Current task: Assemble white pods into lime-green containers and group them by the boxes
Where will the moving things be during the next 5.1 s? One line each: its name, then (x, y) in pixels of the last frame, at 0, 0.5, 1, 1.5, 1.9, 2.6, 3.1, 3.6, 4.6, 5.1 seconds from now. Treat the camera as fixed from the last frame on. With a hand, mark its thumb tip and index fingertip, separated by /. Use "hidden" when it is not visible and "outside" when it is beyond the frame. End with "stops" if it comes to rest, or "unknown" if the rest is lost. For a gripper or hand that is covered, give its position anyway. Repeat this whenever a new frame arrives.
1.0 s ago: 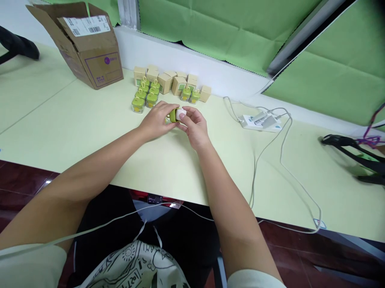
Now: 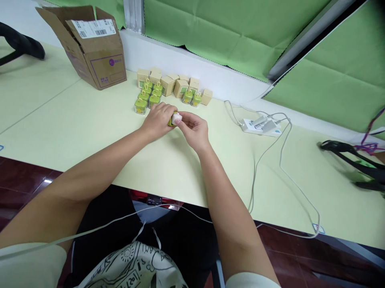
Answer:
lime-green lid with white pod: (174, 119) (173, 123) (174, 123) (175, 122) (175, 120) (182, 117) stops
left hand: (175, 123)/(176, 115) (176, 127)/(176, 120) (177, 127)/(178, 120) (182, 127)/(184, 118) (183, 126)/(187, 114) (183, 114)/(192, 104) (187, 115)/(187, 109) (184, 114)/(187, 109) (188, 118)/(187, 109) (186, 112)/(188, 109)
right hand: (175, 121)/(175, 114) (170, 123)/(170, 118) (172, 121)/(178, 113) (177, 118)/(175, 118) (181, 115)/(180, 116) (185, 111)/(178, 115) (183, 114)/(181, 115) (183, 113)/(182, 115) (185, 113)/(182, 114) (187, 111)/(181, 112)

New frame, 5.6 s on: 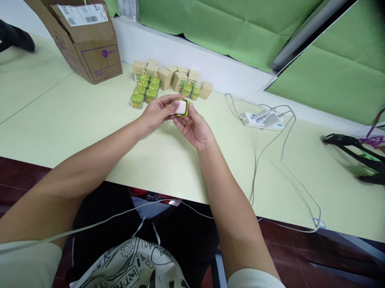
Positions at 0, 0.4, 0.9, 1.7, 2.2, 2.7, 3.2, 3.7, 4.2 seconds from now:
lime-green lid with white pod: (182, 107) (182, 107) (182, 108) (181, 108) (181, 109) (184, 108) (196, 109) (189, 111) (186, 111)
left hand: (180, 101)/(184, 100) (181, 103)/(183, 99) (181, 103)/(183, 99) (183, 104)/(183, 100) (182, 105)/(183, 100) (181, 102)/(180, 100) (173, 121)/(174, 105) (179, 130)/(176, 119) (180, 127)/(176, 112)
right hand: (186, 99)/(179, 103) (186, 101)/(180, 103) (185, 101)/(180, 103) (183, 101)/(179, 106) (182, 102)/(179, 106) (187, 106)/(185, 107) (201, 105)/(199, 110) (195, 102)/(194, 111) (192, 101)/(192, 110)

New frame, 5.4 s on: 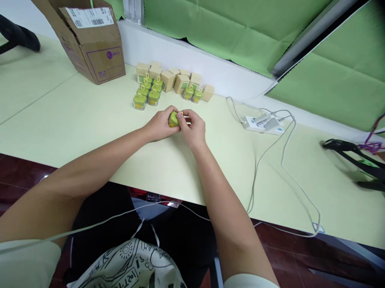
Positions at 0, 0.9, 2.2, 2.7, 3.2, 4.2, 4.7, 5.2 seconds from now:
lime-green lid with white pod: (174, 118) (179, 119) (151, 103) stops
clear plastic container base: (173, 125) (178, 125) (150, 109) stops
lime-green container lid: (189, 91) (189, 91) (189, 91) (189, 91) (186, 100) (178, 123) (190, 120) (185, 120)
clear plastic container base: (188, 97) (188, 97) (188, 97) (188, 97) (184, 105) (173, 125) (186, 122) (180, 123)
left hand: (180, 128)/(177, 117) (167, 102)/(168, 96) (131, 82)/(127, 87) (125, 78)/(125, 85) (119, 73)/(120, 80) (181, 129)/(184, 114) (258, 271)/(276, 234) (204, 125)/(211, 117)
right hand: (177, 112)/(177, 116) (178, 112)/(180, 115) (152, 96)/(156, 101) (193, 91)/(195, 86) unknown

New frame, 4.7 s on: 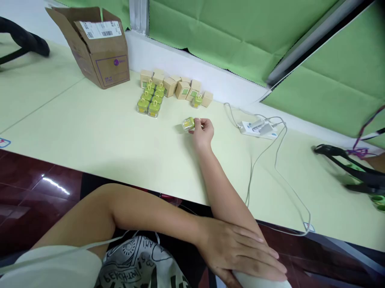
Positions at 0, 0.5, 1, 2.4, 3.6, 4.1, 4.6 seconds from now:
lime-green container lid: (191, 123) (186, 123) (180, 122) (186, 121) (187, 119) (190, 119) (196, 119)
clear plastic container base: (186, 125) (181, 125) (175, 126) (171, 122) hidden hidden (172, 123)
left hand: (252, 261)/(268, 228) (204, 128)/(211, 121) (182, 132)/(184, 122) (181, 124)/(187, 117) (183, 123)/(186, 120) (183, 125)/(189, 119) (185, 127)/(188, 117)
right hand: (195, 115)/(195, 121) (197, 118)/(197, 122) (187, 116)/(186, 120) (187, 116)/(186, 115) (182, 117)/(182, 113) (184, 117)/(185, 111) (197, 112)/(199, 114)

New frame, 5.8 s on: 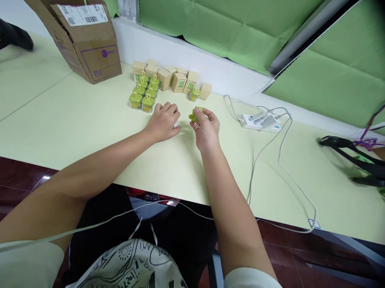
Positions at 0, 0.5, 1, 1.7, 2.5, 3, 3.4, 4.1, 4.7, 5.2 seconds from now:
lime-green container lid: (195, 116) (195, 115) (180, 116) (179, 114) (179, 111) (183, 111) (179, 115) (180, 119) (188, 126) (184, 130)
left hand: (178, 126)/(178, 122) (176, 108)/(174, 109) (183, 123)/(187, 108) (181, 123)/(183, 107) (181, 121)/(181, 104) (181, 118)/(182, 105) (179, 117)/(178, 106) (173, 119)/(179, 105) (170, 135)/(177, 137) (170, 135)/(175, 139)
right hand: (194, 106)/(199, 110) (195, 105)/(198, 110) (185, 106)/(183, 112) (183, 112)/(185, 115) (184, 110)/(185, 113) (185, 109)/(186, 114) (182, 110)/(184, 115) (181, 109)/(181, 110) (193, 124)/(186, 126) (190, 124)/(185, 127)

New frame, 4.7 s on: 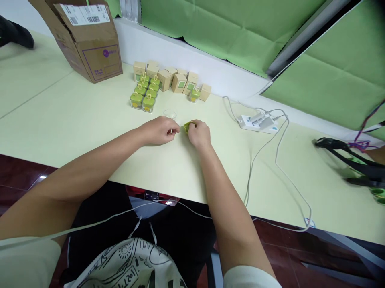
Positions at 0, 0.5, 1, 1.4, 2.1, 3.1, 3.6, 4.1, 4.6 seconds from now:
yellow ring-topped stick: (172, 131) (172, 132) (175, 113) (178, 115) (178, 115) (177, 118) (178, 117) (181, 117) (192, 112)
left hand: (171, 134)/(177, 137) (170, 135)/(175, 138) (175, 116)/(176, 113) (179, 117)/(178, 116) (182, 116)/(179, 115) (179, 122)/(185, 117) (179, 120)/(184, 116) (179, 121)/(184, 119) (179, 121)/(184, 108)
right hand: (193, 124)/(186, 126) (190, 125)/(185, 127) (182, 113)/(181, 118) (177, 115)/(179, 118) (180, 112)/(182, 120) (177, 115)/(181, 121) (174, 116)/(178, 120) (175, 114)/(178, 121) (189, 107)/(191, 115)

